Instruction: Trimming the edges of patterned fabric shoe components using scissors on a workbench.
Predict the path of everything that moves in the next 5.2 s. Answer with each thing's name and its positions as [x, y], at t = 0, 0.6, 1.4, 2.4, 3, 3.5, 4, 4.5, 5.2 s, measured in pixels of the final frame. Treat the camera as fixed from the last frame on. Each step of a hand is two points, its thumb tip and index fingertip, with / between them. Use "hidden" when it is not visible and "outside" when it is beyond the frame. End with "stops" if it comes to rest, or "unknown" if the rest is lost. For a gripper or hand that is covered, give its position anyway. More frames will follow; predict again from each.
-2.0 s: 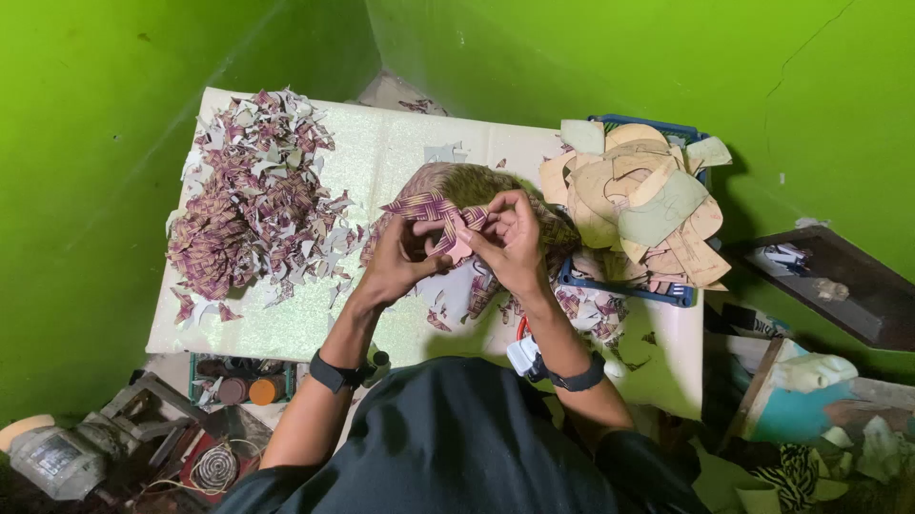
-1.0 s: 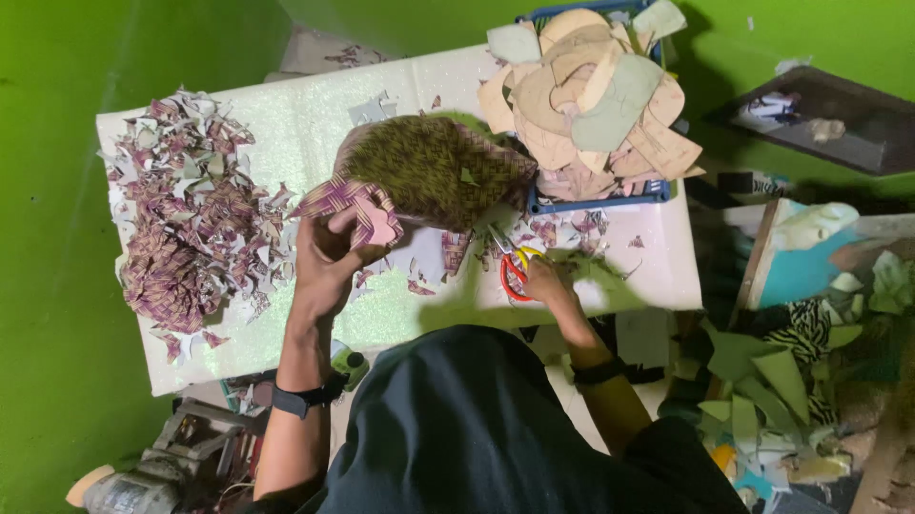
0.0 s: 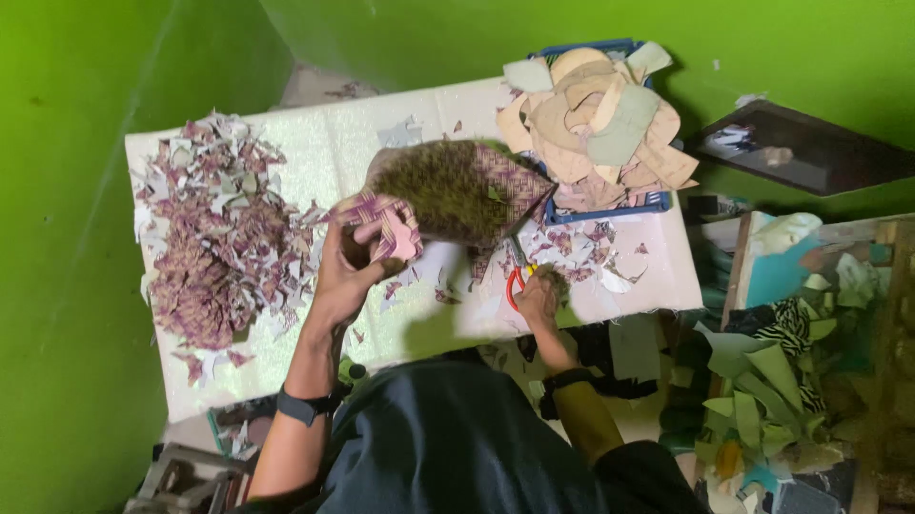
scissors with orange and yellow handles: [520, 270] [511, 288] [372, 310] [377, 298] [393, 306] [388, 313] [405, 310] [405, 316] [415, 321]
pink template with patterned fabric piece: [396, 231] [336, 248] [327, 242] [326, 248] [332, 254] [348, 269] [346, 272] [344, 289] [345, 307]
purple patterned fabric sheet: [455, 193] [277, 270] [230, 278] [214, 279] [220, 287] [241, 295] [236, 306] [215, 322] [164, 366]
left hand: [394, 262]/[371, 212] [332, 280]/[306, 217] [319, 271]/[302, 207] [319, 276]/[307, 227] [317, 285]/[319, 225] [334, 299]/[335, 246] [325, 301]/[336, 249] [326, 314]/[330, 272] [321, 322]/[348, 286]
right hand: [524, 291]/[550, 267] [496, 294]/[505, 304] [394, 327]/[371, 327] [409, 317]/[394, 328] [416, 335]/[411, 334] [407, 333]/[405, 342] [422, 340]/[424, 339] [430, 346]/[419, 342] [422, 365]/[438, 343]

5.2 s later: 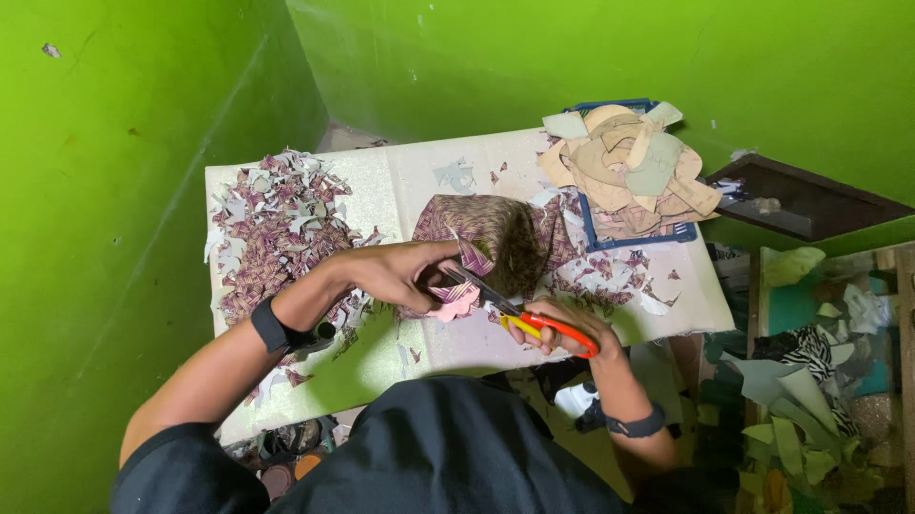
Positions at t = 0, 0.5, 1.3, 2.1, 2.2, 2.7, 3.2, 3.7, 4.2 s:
scissors with orange and yellow handles: [519, 313] [518, 306] [509, 264] [505, 215] [501, 216] [513, 220] [512, 220] [506, 221] [516, 248]
pink template with patterned fabric piece: [456, 298] [453, 294] [420, 236] [457, 246] [457, 247] [461, 244] [458, 237] [454, 238] [423, 199]
purple patterned fabric sheet: [489, 240] [486, 235] [459, 272] stops
left hand: [435, 311]/[459, 280] [429, 309]/[458, 274] [408, 255]/[420, 217] [445, 245]/[446, 213] [451, 238]/[453, 219] [454, 235]/[450, 226] [452, 233]/[443, 221] [466, 247]/[450, 223] [432, 202]/[405, 185]
right hand: [537, 345]/[527, 342] [559, 330]/[524, 332] [499, 290]/[511, 292] [469, 245]/[490, 235] [467, 246]/[488, 236] [474, 242]/[498, 235] [476, 242]/[497, 234] [475, 239]/[490, 231] [500, 265]/[502, 258]

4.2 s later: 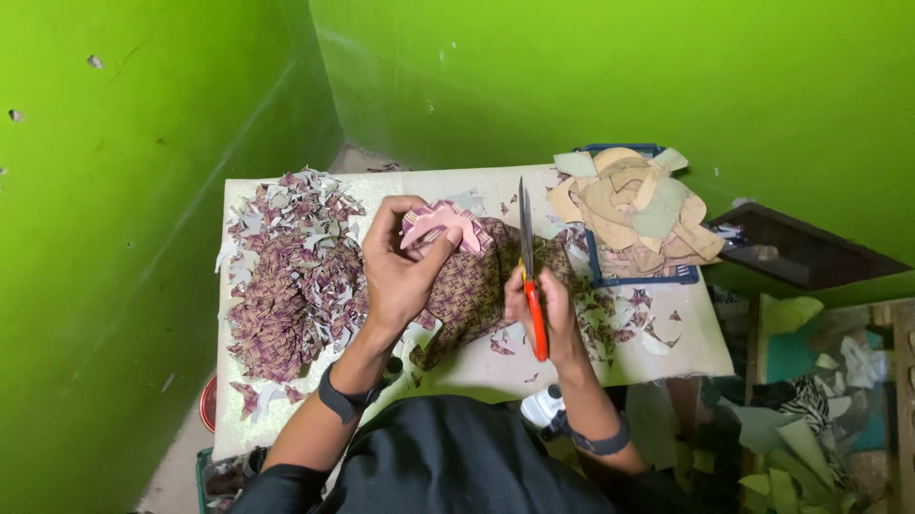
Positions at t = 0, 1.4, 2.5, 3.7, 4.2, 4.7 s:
scissors with orange and yellow handles: [529, 278] [522, 292] [524, 300] [528, 296] stops
pink template with patterned fabric piece: [446, 227] [474, 215] [465, 208] [470, 209] [475, 214] [476, 223]
left hand: [454, 231]/[430, 213] [483, 214]/[448, 197] [479, 212]/[449, 189] [488, 215]/[464, 188] [496, 225]/[472, 196] [495, 235]/[475, 207]
right hand: [513, 294]/[514, 287] [518, 320]/[492, 292] [513, 326]/[500, 301] [529, 339]/[518, 319] [527, 340]/[514, 310] [514, 319]/[523, 321]

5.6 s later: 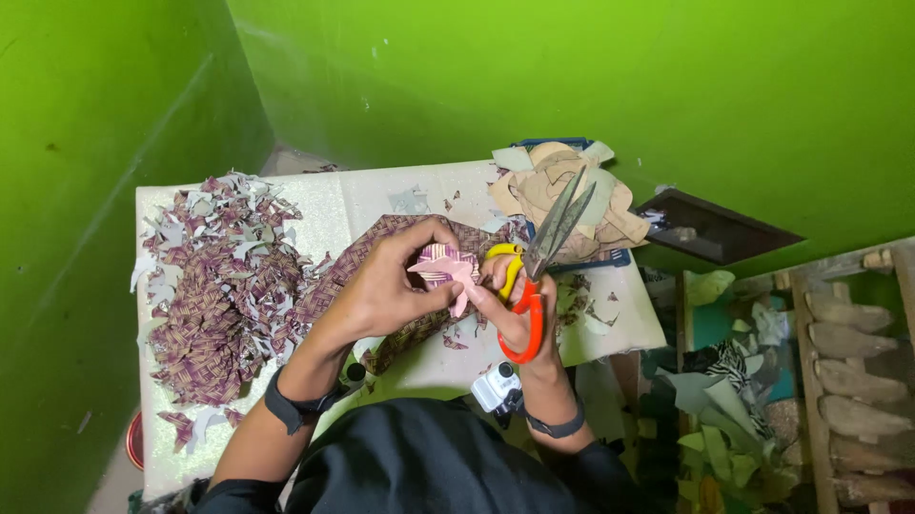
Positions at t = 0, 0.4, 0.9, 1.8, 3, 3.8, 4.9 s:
scissors with orange and yellow handles: [532, 271] [535, 279] [514, 281] [474, 311] [483, 302] [536, 283] [466, 305]
pink template with patterned fabric piece: [448, 271] [458, 257] [434, 248] [431, 246] [433, 241] [451, 272] [420, 215]
left hand: [454, 289]/[452, 255] [457, 272]/[455, 236] [447, 254]/[441, 234] [446, 253]/[436, 239] [446, 254]/[446, 238] [457, 294]/[453, 281] [428, 227]/[424, 214]
right hand: [477, 292]/[497, 285] [477, 277]/[501, 276] [477, 291]/[489, 286] [480, 343]/[465, 338] [490, 340]/[465, 319] [475, 295]/[497, 288] [475, 332]/[455, 331]

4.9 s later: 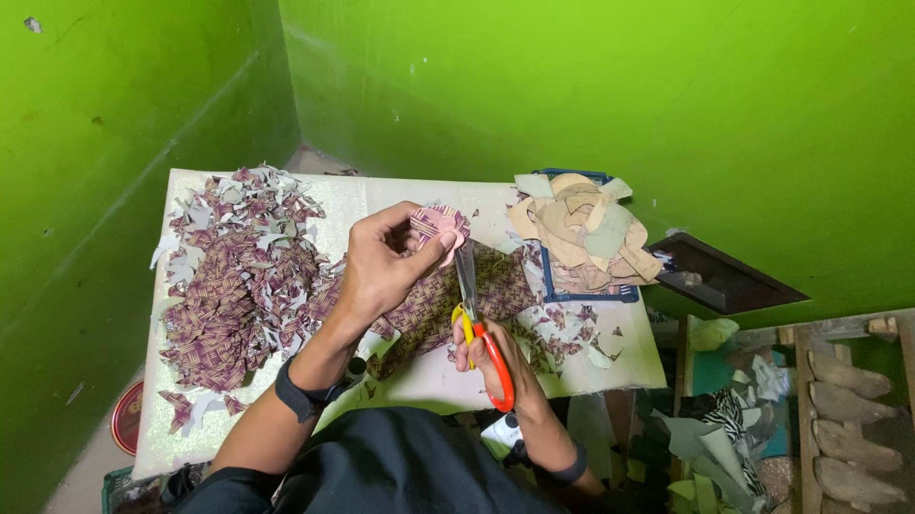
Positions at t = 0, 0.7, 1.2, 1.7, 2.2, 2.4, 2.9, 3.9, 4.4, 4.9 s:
scissors with orange and yellow handles: [475, 321] [484, 318] [500, 328] [530, 323] [568, 323] [572, 322] [581, 315] [603, 286] [613, 281] [630, 292]
pink template with patterned fabric piece: [442, 228] [451, 255] [464, 272] [513, 274] [553, 283] [559, 284] [575, 285] [556, 309] [564, 309] [570, 288]
left hand: [449, 240]/[445, 228] [459, 262]/[446, 264] [473, 280]/[466, 277] [522, 283]/[519, 276] [560, 294]/[542, 295] [564, 296]/[541, 300] [582, 297]/[567, 300] [553, 321]/[551, 295] [561, 333]/[571, 300] [562, 316]/[576, 272]
right hand: [481, 349]/[460, 346] [492, 352]/[470, 341] [498, 361]/[494, 348] [544, 361]/[516, 350] [584, 355]/[562, 355] [595, 357]/[565, 353] [594, 345]/[570, 344] [560, 298]/[585, 291] [571, 290]/[593, 291] [591, 302]/[602, 294]

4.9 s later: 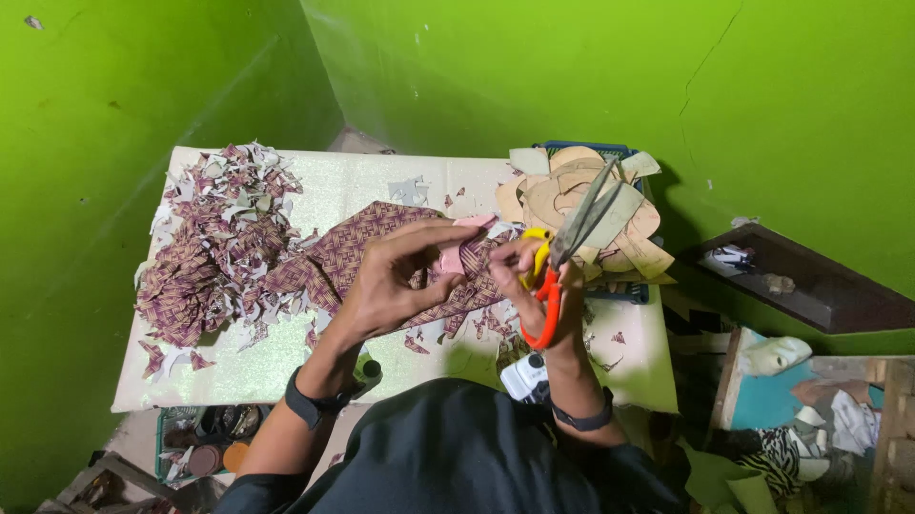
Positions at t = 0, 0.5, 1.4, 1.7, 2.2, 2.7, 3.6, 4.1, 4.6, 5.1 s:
scissors with orange and yellow handles: [553, 260] [557, 258] [544, 270] [524, 289] [501, 296] [500, 294] [502, 295] [499, 295] [494, 295] [574, 271]
pink template with patterned fabric piece: [465, 250] [482, 245] [482, 242] [461, 196] [472, 197] [473, 201] [478, 214] [467, 211] [463, 211] [451, 250]
left hand: [455, 283]/[470, 231] [477, 276]/[484, 228] [467, 272]/[483, 221] [445, 238]/[460, 168] [458, 234]/[475, 176] [459, 237]/[475, 184] [466, 250]/[484, 195] [460, 249]/[478, 188] [454, 243]/[469, 190] [428, 283]/[472, 234]
right hand: [501, 270]/[520, 261] [498, 268]/[515, 270] [489, 277]/[512, 270] [501, 325]/[496, 300] [500, 345]/[476, 293] [500, 336]/[482, 289] [494, 342]/[481, 303] [490, 344]/[484, 309] [482, 329]/[483, 310] [525, 288]/[538, 277]

